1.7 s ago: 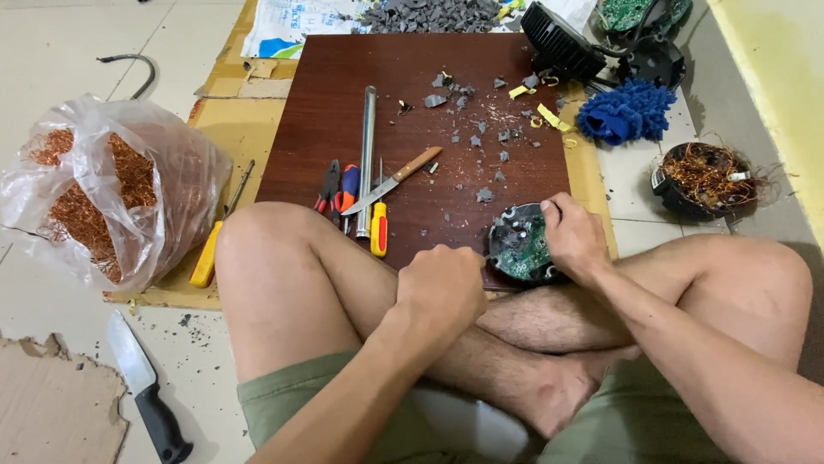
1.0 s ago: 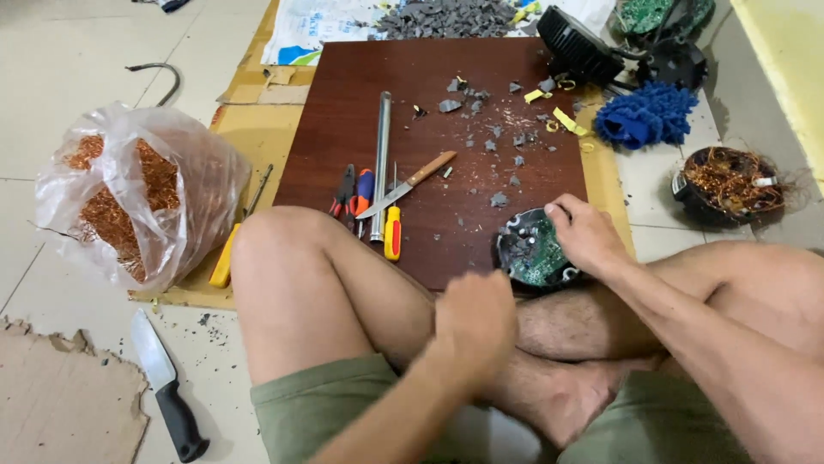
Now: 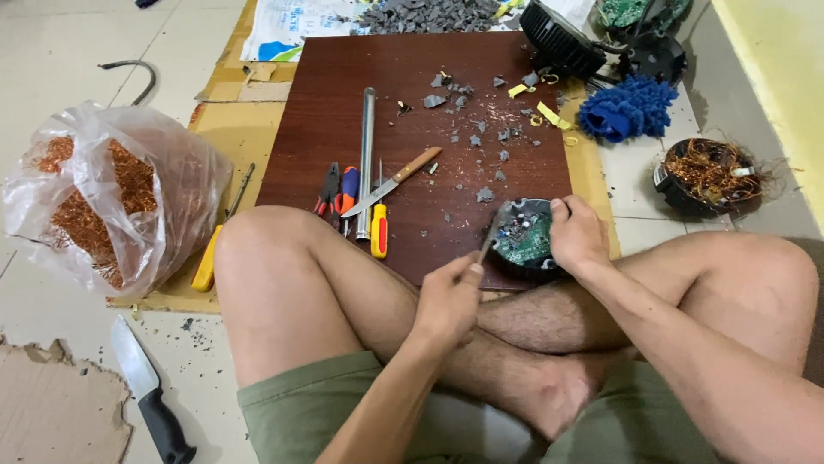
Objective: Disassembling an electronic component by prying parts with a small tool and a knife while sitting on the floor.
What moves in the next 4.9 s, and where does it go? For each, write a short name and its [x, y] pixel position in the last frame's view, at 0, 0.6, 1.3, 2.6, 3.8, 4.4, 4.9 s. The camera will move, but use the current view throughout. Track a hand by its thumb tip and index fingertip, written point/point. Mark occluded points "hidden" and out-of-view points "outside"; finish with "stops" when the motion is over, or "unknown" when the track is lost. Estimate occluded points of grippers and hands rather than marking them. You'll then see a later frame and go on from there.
round black motor housing with green circuit board: [528, 238] [518, 242] [530, 244] [530, 243] [518, 242] [527, 236] [507, 254]
long thin screwdriver with dark handle: [480, 256] hidden hidden hidden [466, 262] [446, 236] [452, 233]
left hand: [472, 270]/[477, 260] [466, 300]/[468, 295] [481, 282]/[490, 286] [486, 290]/[487, 294] [460, 274]/[466, 263] [438, 239]/[442, 235] [442, 237]/[445, 229]
right hand: [555, 202]/[553, 206] [534, 201]/[531, 205] [528, 204]/[524, 210] [542, 202]/[540, 207] [533, 204]/[534, 209] [538, 201]/[535, 192] [508, 240]/[494, 228]

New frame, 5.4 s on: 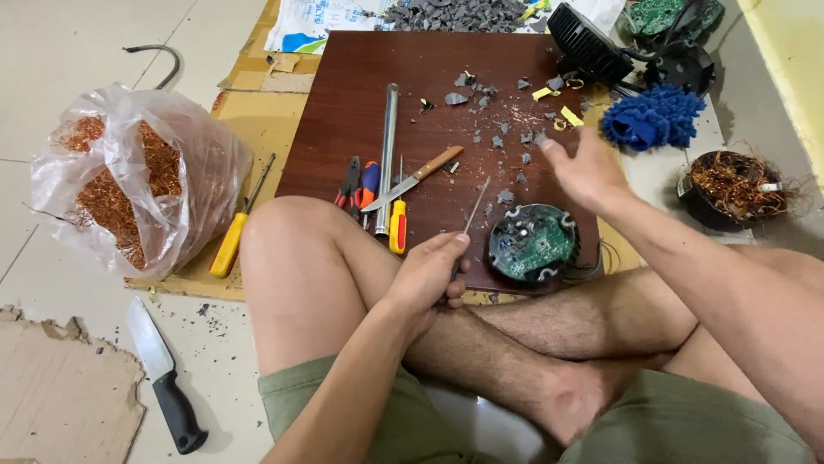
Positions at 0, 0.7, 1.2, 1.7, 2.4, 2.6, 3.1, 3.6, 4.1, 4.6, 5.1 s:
round black motor housing with green circuit board: [533, 246] [533, 246] [560, 257] [516, 240] [408, 210] [424, 206] [419, 225] [480, 214] [551, 235] [548, 244] [562, 239]
long thin screwdriver with dark handle: [466, 231] [496, 228] [506, 231] [530, 222] [443, 206] [446, 202] [453, 221] [516, 221] [462, 263] [483, 270] [505, 277]
blue microfiber duster mitt: [651, 119] [651, 119] [718, 128] [551, 239] [522, 104] [516, 231] [545, 66] [676, 144] stops
left hand: [462, 235]/[464, 233] [490, 233]/[497, 239] [537, 263]/[505, 265] [518, 264]/[509, 251] [442, 247]/[432, 242] [446, 242]/[438, 237] [446, 253]/[440, 246] [503, 248]/[494, 247] [460, 286]/[451, 280] [483, 311]/[487, 314] [495, 298]/[504, 282]
right hand: [544, 145]/[571, 140] [696, 114]/[700, 128] [786, 101]/[750, 94] [564, 250]/[562, 204] [523, 142]/[534, 111] [550, 261]/[524, 219] [554, 86]/[578, 64] [575, 182]/[570, 209] [588, 216]/[587, 207] [575, 228]/[562, 204] [593, 223]/[590, 203]

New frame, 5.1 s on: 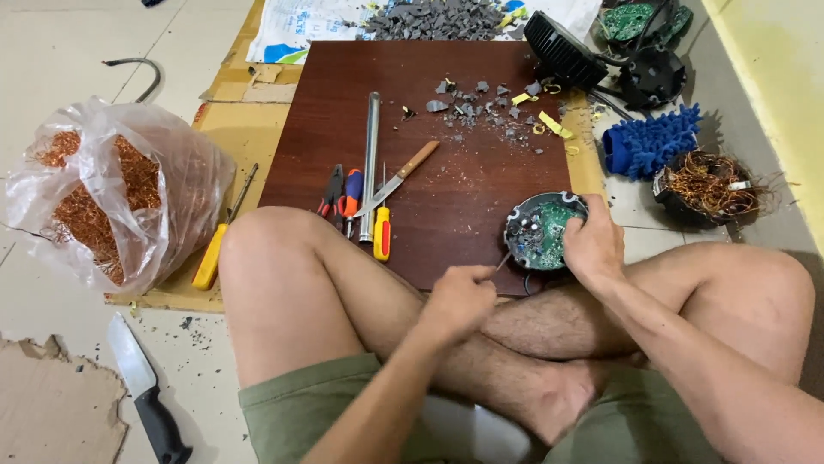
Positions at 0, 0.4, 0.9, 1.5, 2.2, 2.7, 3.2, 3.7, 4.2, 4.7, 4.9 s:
long thin screwdriver with dark handle: [494, 269] [492, 282] [494, 281] [495, 282] [491, 283] [492, 285] [489, 288] [491, 288] [495, 278] [502, 273] [493, 268]
left hand: [485, 290]/[494, 275] [483, 306]/[494, 288] [484, 304]/[495, 284] [492, 299]/[500, 281] [484, 302]/[493, 288] [479, 308]/[496, 297] [476, 307]/[490, 295] [474, 307]/[491, 297] [484, 298]/[490, 292] [492, 280]/[483, 301] [470, 286]/[471, 293]
right hand: [577, 217]/[573, 198] [574, 221]/[570, 198] [572, 222]/[563, 202] [581, 223]/[577, 198] [568, 217]/[571, 204] [563, 219]/[565, 206] [560, 218]/[562, 206] [559, 217]/[561, 207] [555, 217]/[558, 205] [563, 215]/[562, 203] [563, 213]/[559, 202]

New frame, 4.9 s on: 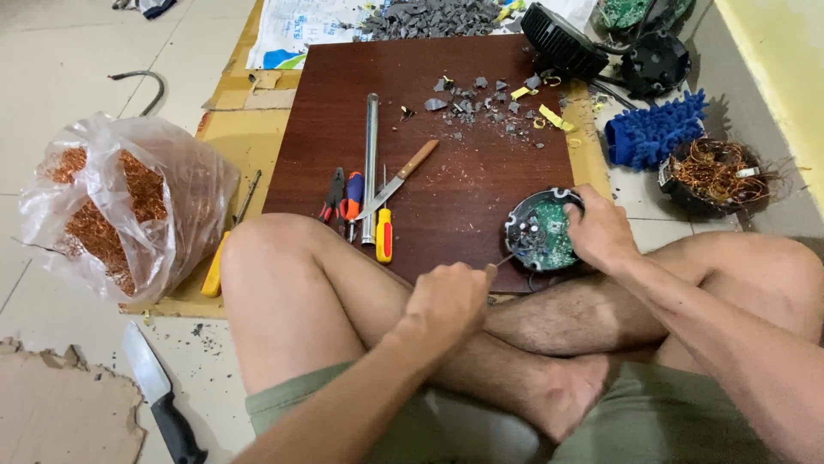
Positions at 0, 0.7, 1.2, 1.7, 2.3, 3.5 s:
long thin screwdriver with dark handle: [493, 268] [492, 275] [492, 271] [493, 273] [496, 282] [508, 281]
left hand: [471, 286]/[473, 293] [482, 292]/[488, 285] [472, 288]/[488, 275] [469, 292]/[489, 283] [474, 303]/[490, 300] [503, 312]/[496, 311]

